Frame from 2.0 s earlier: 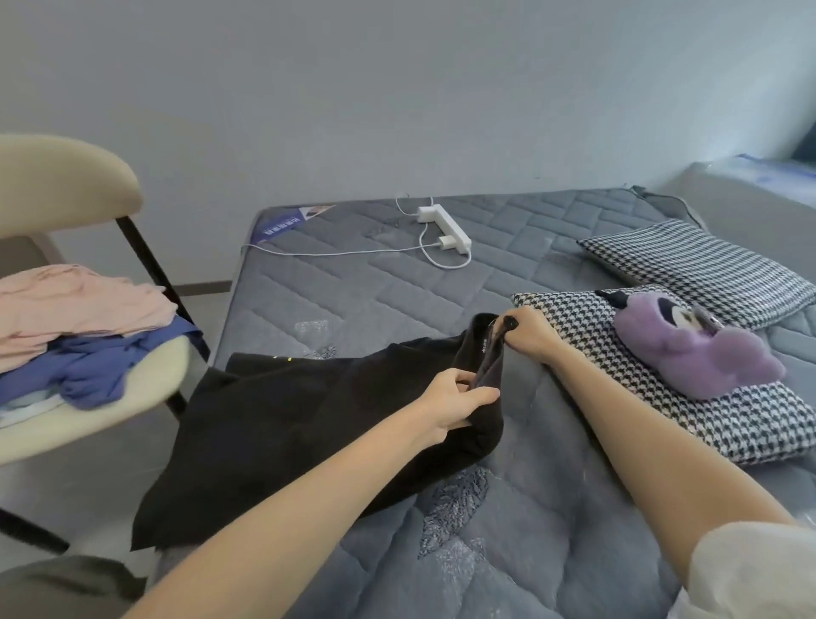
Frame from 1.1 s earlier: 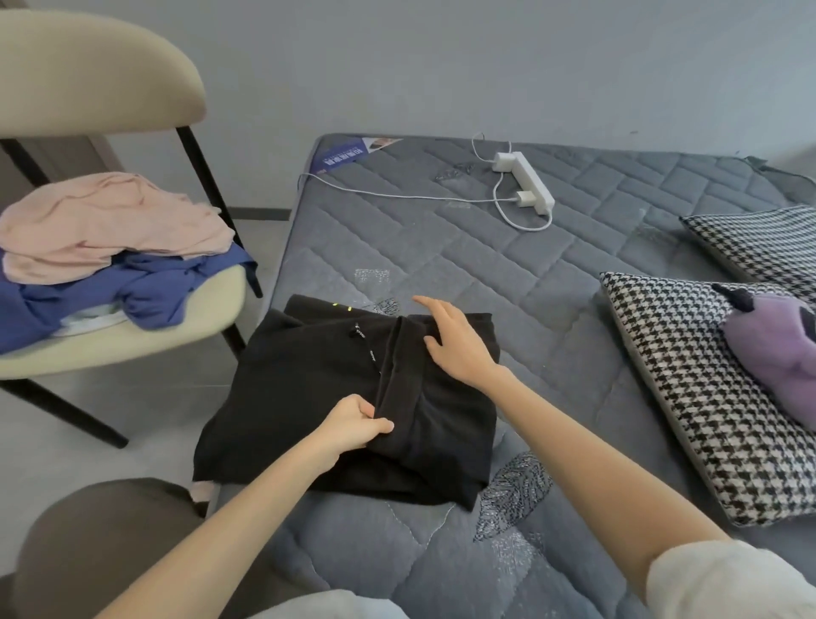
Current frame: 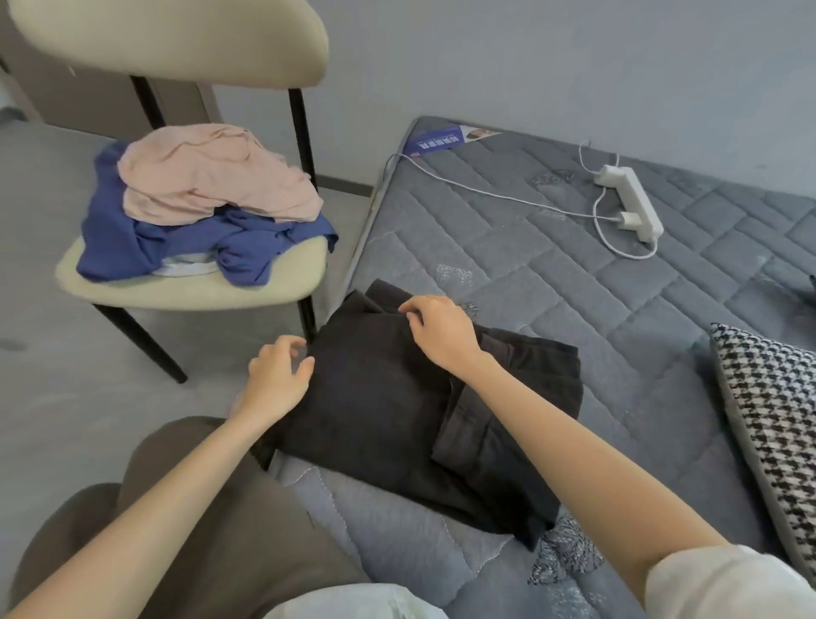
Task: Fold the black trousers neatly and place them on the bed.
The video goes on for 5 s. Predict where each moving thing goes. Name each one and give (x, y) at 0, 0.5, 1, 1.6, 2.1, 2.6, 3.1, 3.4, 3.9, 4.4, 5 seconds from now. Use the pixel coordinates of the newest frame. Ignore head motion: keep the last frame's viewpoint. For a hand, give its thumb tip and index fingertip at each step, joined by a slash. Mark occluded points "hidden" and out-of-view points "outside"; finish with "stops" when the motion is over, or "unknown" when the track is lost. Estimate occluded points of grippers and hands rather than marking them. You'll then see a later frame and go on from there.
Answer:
black trousers with yellow print: (414, 408) (435, 423) (437, 421) (449, 426) (452, 424) (424, 373) (457, 384) (447, 383) (452, 396) (452, 406) (445, 400)
left hand: (309, 358)/(300, 344) (313, 382)/(307, 382) (308, 373)/(298, 376) (329, 390)/(299, 373) (321, 375)/(323, 369) (319, 302)/(325, 286) (490, 430)/(482, 422) (514, 463)/(494, 472) (461, 426)/(466, 366) (443, 460)/(461, 391) (429, 399)/(404, 348)
right hand: (413, 310)/(401, 305) (365, 290)/(372, 296) (374, 284)/(380, 284) (367, 294)/(379, 294) (374, 277)/(379, 283) (399, 231)/(389, 228) (540, 317)/(523, 305) (563, 359)/(534, 342) (534, 358)/(534, 327) (462, 355)/(452, 324) (472, 383)/(489, 343)

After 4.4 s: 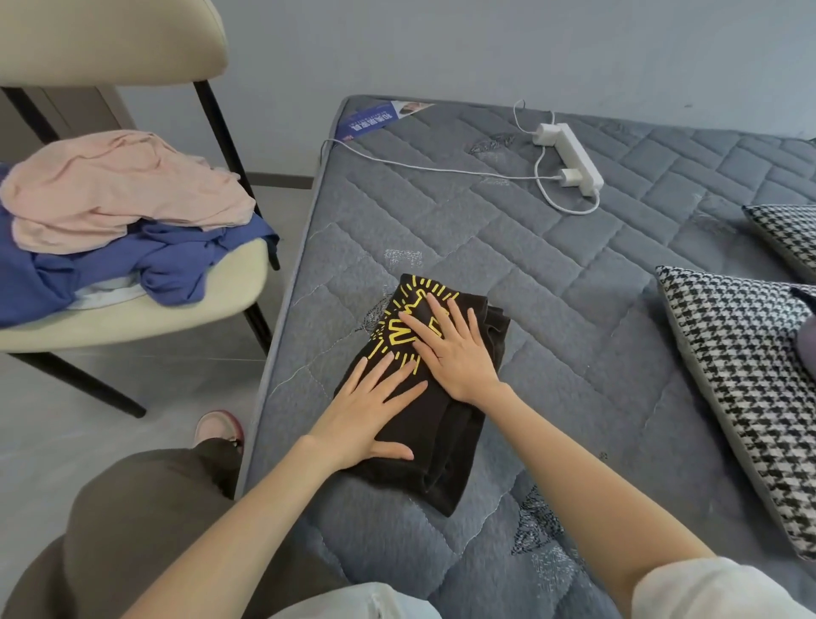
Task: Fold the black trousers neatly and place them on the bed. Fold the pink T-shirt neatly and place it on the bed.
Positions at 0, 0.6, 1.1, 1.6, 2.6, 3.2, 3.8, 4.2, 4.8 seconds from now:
black trousers with yellow print: (427, 389) (419, 385) (416, 376) (494, 302) (509, 329) (509, 296) stops
pink T-shirt with dog print: (121, 188) (121, 188) (121, 188) (121, 188) (121, 188) (121, 188) (121, 188) (121, 188) (73, 182)
left hand: (413, 451)/(423, 377) (388, 392)/(359, 343) (380, 365)/(369, 344) (445, 308)/(425, 277) (384, 349)/(377, 308) (307, 268)/(305, 239) (55, 250)/(44, 216) (30, 276)/(15, 239) outside
right hand: (419, 340)/(405, 310) (433, 368)/(444, 324) (432, 364)/(494, 326) (516, 282)/(562, 242) (433, 275)/(446, 248) (408, 251)/(408, 219) (187, 208)/(177, 191) (108, 210)/(104, 195) (32, 119)/(58, 139)

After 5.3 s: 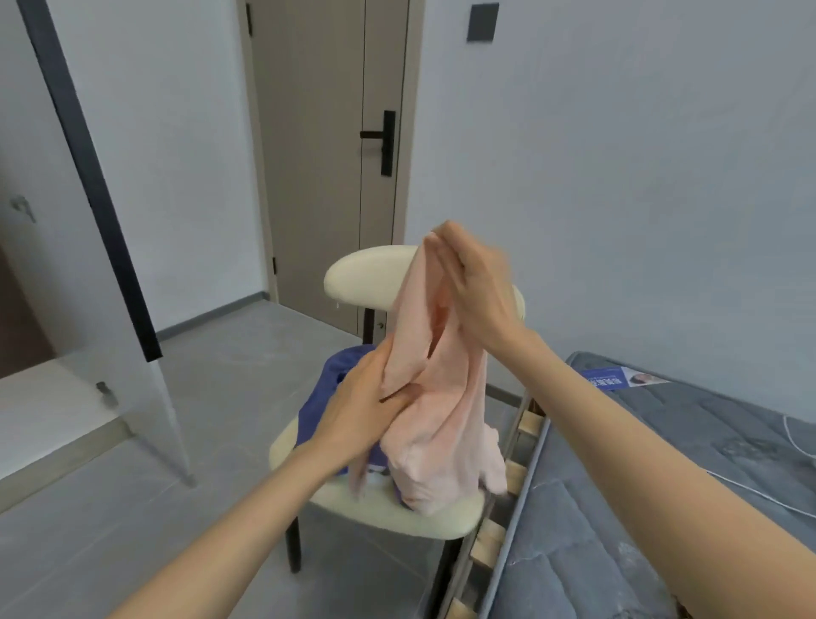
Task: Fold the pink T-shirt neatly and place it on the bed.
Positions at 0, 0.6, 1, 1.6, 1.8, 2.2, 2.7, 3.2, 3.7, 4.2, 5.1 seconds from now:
pink T-shirt with dog print: (437, 383) (382, 500) (330, 551) (217, 524) (178, 559) (190, 496) (252, 459) (339, 461) (387, 514) (295, 477) (318, 464)
left hand: (416, 383)/(420, 331) (386, 357)/(360, 332) (283, 249)/(316, 286) (119, 190)/(186, 251) (121, 191)/(101, 295) outside outside (42, 261)/(221, 346) (248, 275)/(271, 310) (225, 161)/(264, 190) outside
right hand: (436, 238)/(442, 263) (515, 230)/(505, 259) (446, 299)/(423, 321) (353, 425)/(348, 402) (255, 433)/(229, 395) (288, 341)/(303, 359) (329, 291)/(361, 353) (325, 129)/(301, 165) (342, 261)/(310, 279) (324, 489)/(362, 433) (434, 130)/(413, 190)

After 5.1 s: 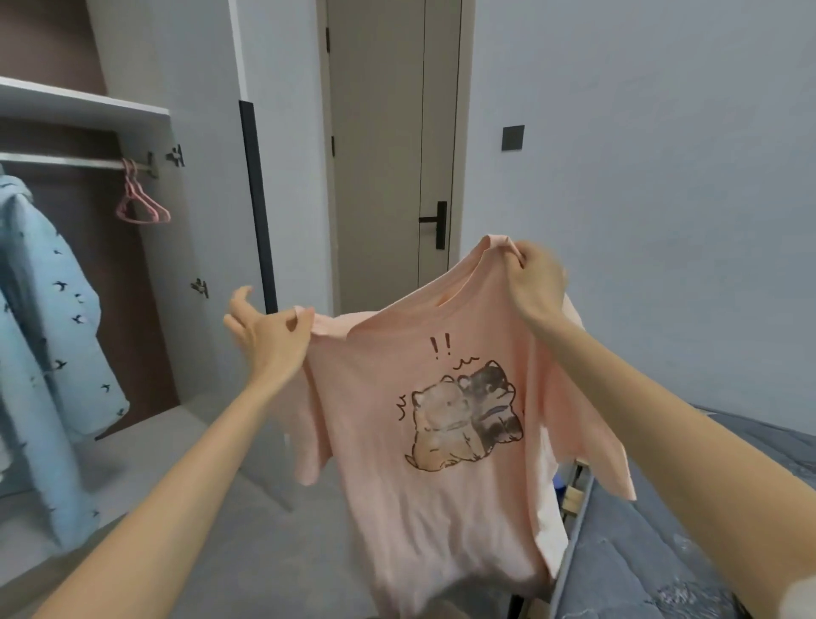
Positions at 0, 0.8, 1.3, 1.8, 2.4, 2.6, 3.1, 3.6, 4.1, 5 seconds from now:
pink T-shirt with dog print: (446, 428) (545, 411) outside outside outside outside outside outside outside outside
left hand: (304, 308)/(306, 336) (421, 243)/(449, 202) outside (713, 255)/(751, 232) (651, 435)/(691, 422) (659, 447)/(693, 438) (722, 561)/(745, 540) (672, 590)/(673, 570) (578, 545)/(569, 539) (582, 523)/(563, 523)
right hand: (515, 244)/(507, 269) (738, 188)/(710, 211) unknown

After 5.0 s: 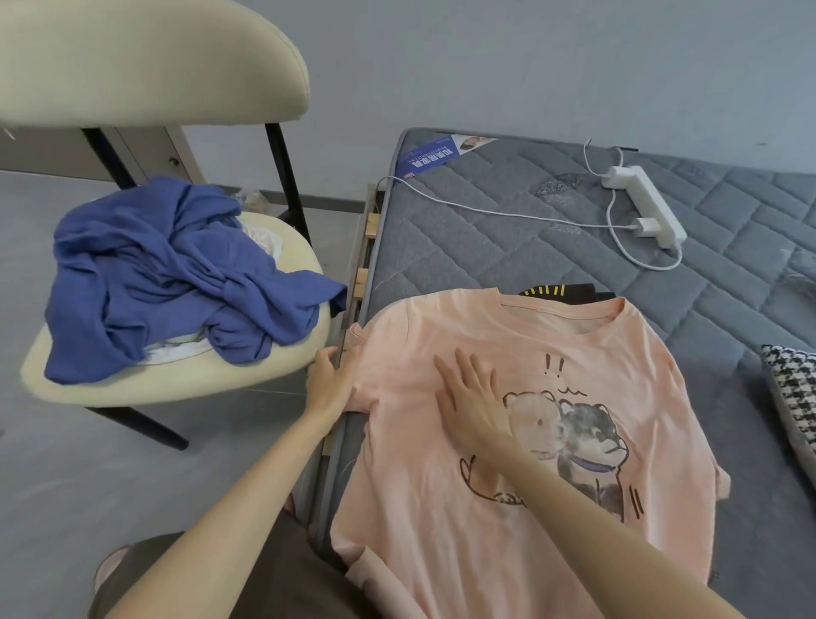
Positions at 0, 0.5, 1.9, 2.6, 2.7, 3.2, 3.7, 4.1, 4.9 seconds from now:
pink T-shirt with dog print: (529, 457) (531, 452) (526, 454) (528, 463) (529, 461) (525, 456) (505, 447) (509, 451) (518, 454)
left hand: (357, 347)/(340, 347) (359, 342)/(343, 346) (346, 296)/(343, 306) (413, 409)/(401, 363) (415, 425)/(402, 380) (378, 420)/(378, 412) (353, 407)/(350, 410) (370, 415)/(354, 402) (423, 358)/(409, 321)
right hand: (441, 385)/(439, 353) (417, 404)/(416, 354) (454, 382)/(446, 353) (488, 339)/(482, 326) (466, 321)/(464, 309) (435, 298)/(449, 311) (400, 277)/(407, 291) (420, 287)/(418, 280) (467, 347)/(479, 354)

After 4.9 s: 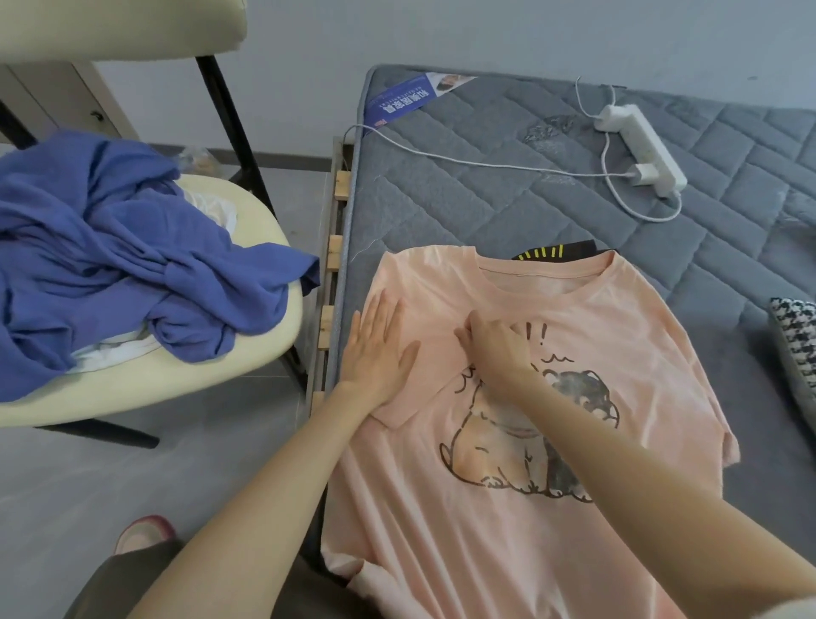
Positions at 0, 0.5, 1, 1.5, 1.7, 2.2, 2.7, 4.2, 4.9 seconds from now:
pink T-shirt with dog print: (523, 434) (523, 439) (501, 438) (517, 436) (512, 432) (495, 428) (508, 430) (515, 446) (503, 442)
left hand: (414, 338)/(394, 296) (466, 331)/(456, 286) (629, 396)/(639, 357) (644, 395)/(634, 354) (638, 402)/(627, 360) (648, 418)/(626, 363) (647, 432)/(630, 365) (638, 366)/(614, 390) (619, 431)/(606, 425)
right hand: (462, 322)/(474, 327) (560, 316)/(558, 306) (719, 408)/(707, 440) outside outside (737, 413)/(746, 448) (795, 492)/(803, 495) (725, 420)/(724, 408) (719, 508)/(690, 486)

